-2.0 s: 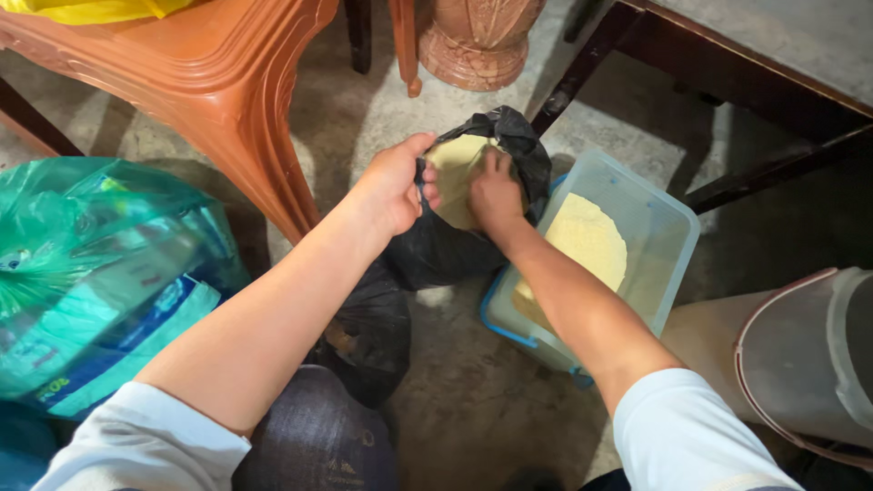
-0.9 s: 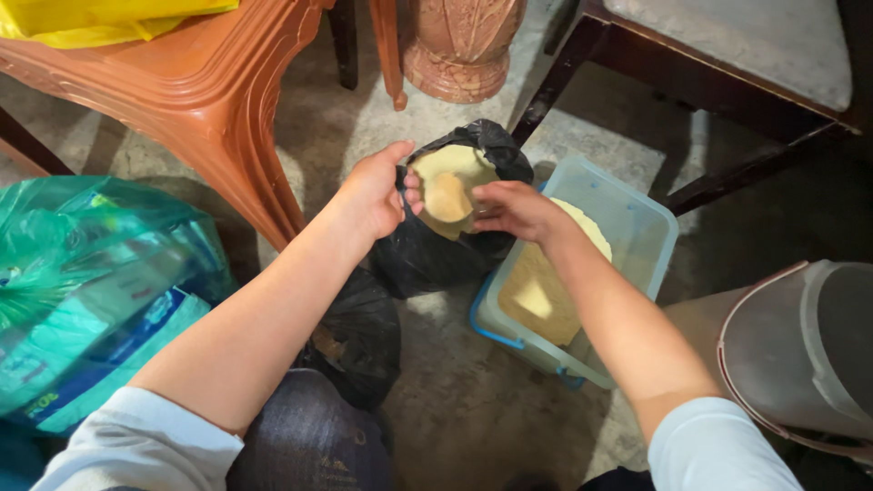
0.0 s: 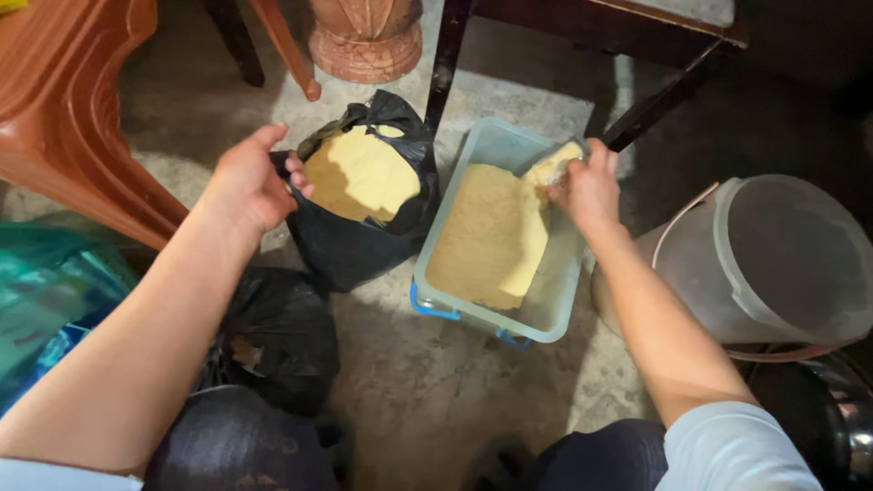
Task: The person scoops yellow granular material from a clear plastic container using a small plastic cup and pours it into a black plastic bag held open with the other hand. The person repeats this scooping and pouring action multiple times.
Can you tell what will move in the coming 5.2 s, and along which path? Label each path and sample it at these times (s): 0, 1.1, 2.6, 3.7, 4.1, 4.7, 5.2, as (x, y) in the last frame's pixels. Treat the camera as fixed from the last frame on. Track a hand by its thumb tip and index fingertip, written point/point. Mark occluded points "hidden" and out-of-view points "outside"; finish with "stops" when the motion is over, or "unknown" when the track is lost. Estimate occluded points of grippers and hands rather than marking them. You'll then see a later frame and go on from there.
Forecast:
small clear cup with handle: (554, 169) (456, 118) (344, 168) (347, 177) (321, 200) (311, 188) (411, 127)
open black plastic bag of yellow grain: (362, 194) (386, 196) (302, 193) (314, 190) (312, 192) (307, 197) (310, 204)
left hand: (282, 125)/(286, 147) (310, 141)/(318, 156) (247, 177)/(246, 168) (258, 196)/(260, 177) (257, 199)/(256, 179) (248, 194)/(242, 175) (260, 188)/(245, 176)
right hand: (553, 194)/(571, 181) (515, 96)/(492, 119) (348, 175)/(373, 161) (345, 196)/(362, 173) (309, 210)/(330, 203) (329, 175)/(334, 181) (452, 110)/(449, 115)

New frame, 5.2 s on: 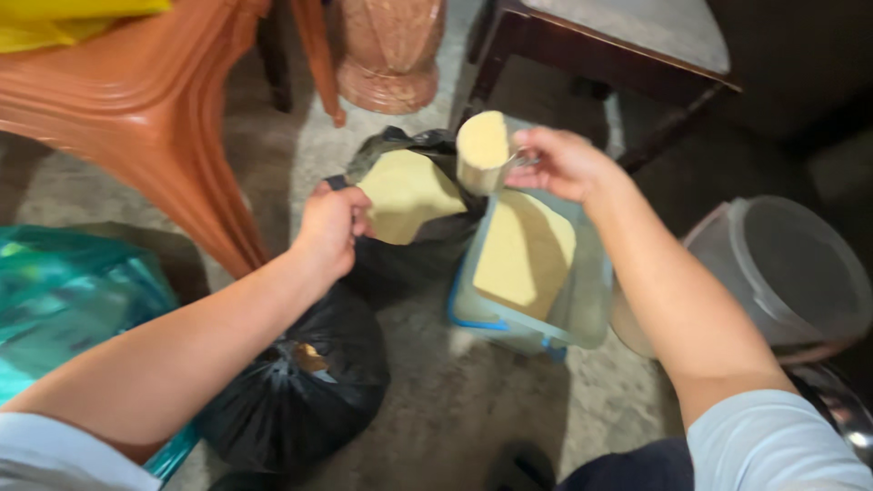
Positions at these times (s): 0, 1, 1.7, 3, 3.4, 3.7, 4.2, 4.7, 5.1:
small clear cup with handle: (484, 153) (545, 195) (561, 126) (388, 225) (399, 215) (412, 192) (573, 161) (581, 198) (573, 197)
left hand: (366, 201)/(351, 190) (375, 191)/(360, 185) (375, 193)/(363, 187) (361, 188)/(354, 193) (363, 189)/(356, 195) (368, 188)/(359, 193) (373, 188)/(369, 192) (381, 188)/(376, 192) (380, 190)/(376, 192)
right hand: (524, 140)/(517, 144) (545, 211)/(557, 197) (599, 113)/(586, 121) (383, 223)/(385, 229) (416, 198)/(411, 202) (440, 174)/(449, 182) (605, 149)/(601, 153) (590, 198)/(611, 190) (568, 220)/(579, 202)

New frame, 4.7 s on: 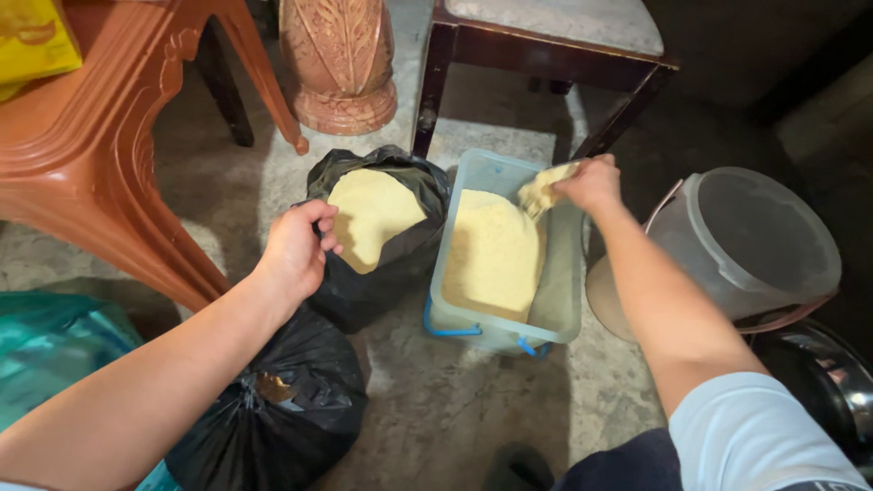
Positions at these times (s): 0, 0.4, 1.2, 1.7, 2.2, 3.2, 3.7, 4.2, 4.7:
small clear cup with handle: (548, 188) (538, 188) (382, 186) (386, 195) (350, 209) (362, 224) (427, 171) (510, 213) (480, 223)
open black plastic bag of yellow grain: (374, 235) (377, 231) (369, 234) (369, 216) (368, 210) (367, 222) (366, 229) stops
left hand: (332, 206)/(327, 211) (331, 208)/(327, 210) (324, 214)/(312, 214) (321, 227)/(315, 209) (318, 229)/(312, 207) (317, 216)/(310, 200) (317, 217)/(307, 201) (317, 214)/(308, 209) (320, 214)/(312, 214)
right hand: (557, 187)/(577, 176) (537, 212)/(546, 192) (399, 171)/(407, 183) (378, 197)/(396, 181) (337, 220)/(349, 213) (382, 210)/(374, 212) (460, 149)/(450, 157) (517, 203)/(536, 206) (480, 246)/(492, 223)

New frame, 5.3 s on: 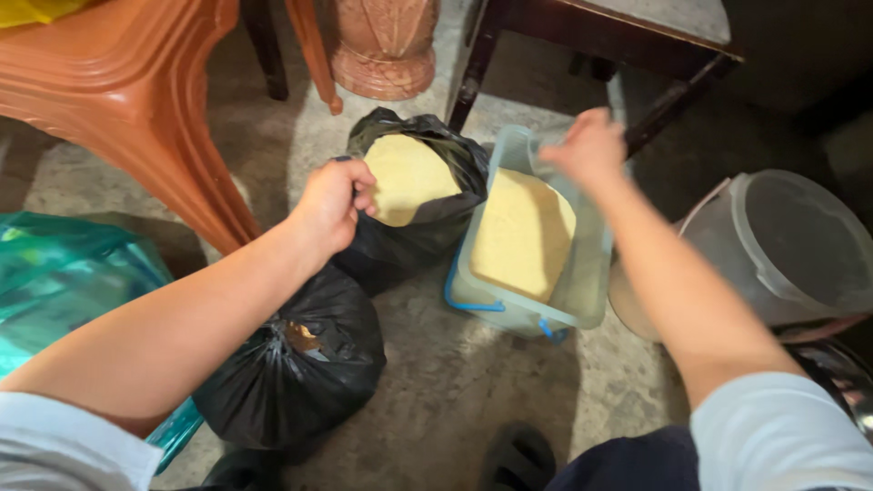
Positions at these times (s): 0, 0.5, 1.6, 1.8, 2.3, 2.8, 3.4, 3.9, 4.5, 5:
small clear cup with handle: (550, 153) (405, 168) (416, 157) (407, 154) (392, 172) (410, 171) (391, 207) (387, 187) (467, 141) (564, 213)
open black plastic bag of yellow grain: (412, 198) (405, 194) (401, 176) (401, 174) (406, 176) (405, 182) (407, 178) (405, 184) (403, 196) (412, 199)
left hand: (368, 176)/(360, 176) (367, 177)/(358, 174) (371, 180)/(368, 162) (369, 180)/(368, 159) (366, 174)/(359, 162) (363, 176)/(357, 159) (363, 179)/(356, 159) (357, 181)/(347, 170) (360, 181)/(349, 166) (364, 179)/(353, 176)
right hand: (544, 154)/(580, 127) (421, 163)/(432, 160) (417, 153)/(423, 155) (404, 157)/(411, 153) (392, 187)/(400, 183) (424, 183)/(426, 181) (390, 218)/(383, 212) (410, 195)/(417, 194) (510, 138)/(499, 144) (569, 207)/(580, 205)

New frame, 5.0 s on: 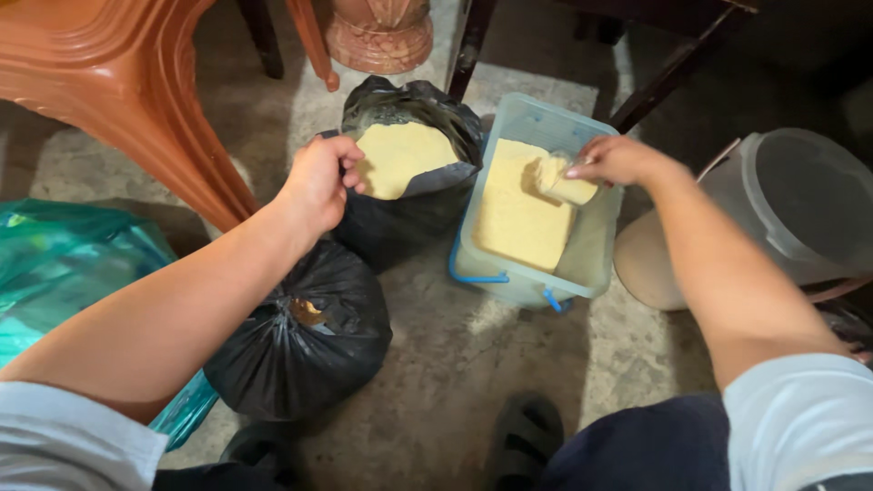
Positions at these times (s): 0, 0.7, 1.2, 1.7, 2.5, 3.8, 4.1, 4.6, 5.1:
small clear cup with handle: (563, 180) (541, 181) (457, 95) (415, 141) hidden (403, 137) (480, 106) (568, 181) (548, 185)
open black plastic bag of yellow grain: (406, 170) (407, 168) (400, 171) (406, 155) (413, 147) (401, 164) (402, 162) stops
left hand: (357, 151)/(346, 149) (359, 152)/(343, 143) (362, 150)/(350, 141) (364, 156)/(351, 148) (364, 150)/(353, 140) (362, 146)/(350, 132) stops
right hand: (568, 174)/(580, 172) (542, 208)/(550, 186) (494, 78)/(487, 91) (417, 144)/(424, 141) (373, 176)/(370, 175) (427, 118)/(428, 130) (516, 78)/(500, 84) (573, 175)/(589, 168) (556, 198)/(562, 181)

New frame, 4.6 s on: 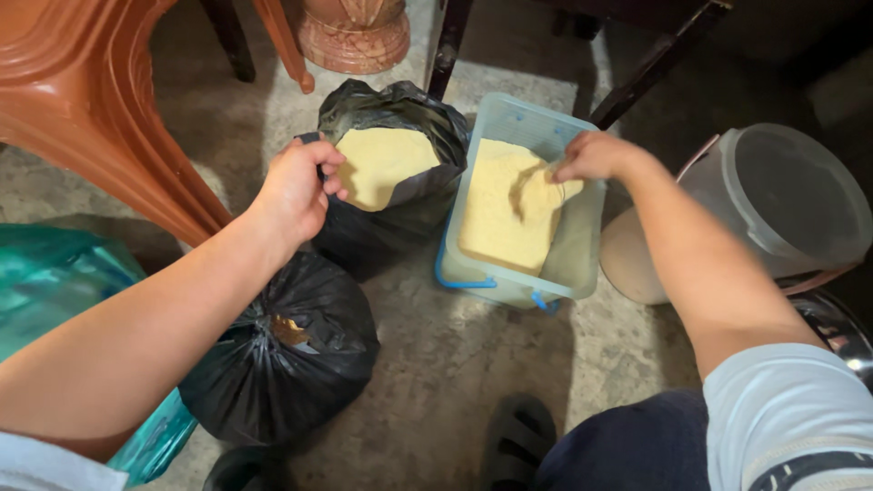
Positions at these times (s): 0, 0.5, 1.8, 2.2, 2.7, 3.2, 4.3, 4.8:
small clear cup with handle: (551, 185) (532, 190) (399, 149) (399, 181) (400, 152) hidden (380, 160) (519, 104)
open black plastic bag of yellow grain: (387, 175) (388, 176) (380, 168) (376, 161) (379, 164) (379, 163) (380, 163) (385, 171)
right hand: (556, 180)/(572, 172) (540, 203)/(546, 186) (410, 176)/(409, 168) (400, 210)/(407, 190) (405, 174)/(408, 151) (356, 205)/(363, 199) (395, 137)/(399, 141) (547, 81)/(537, 84)

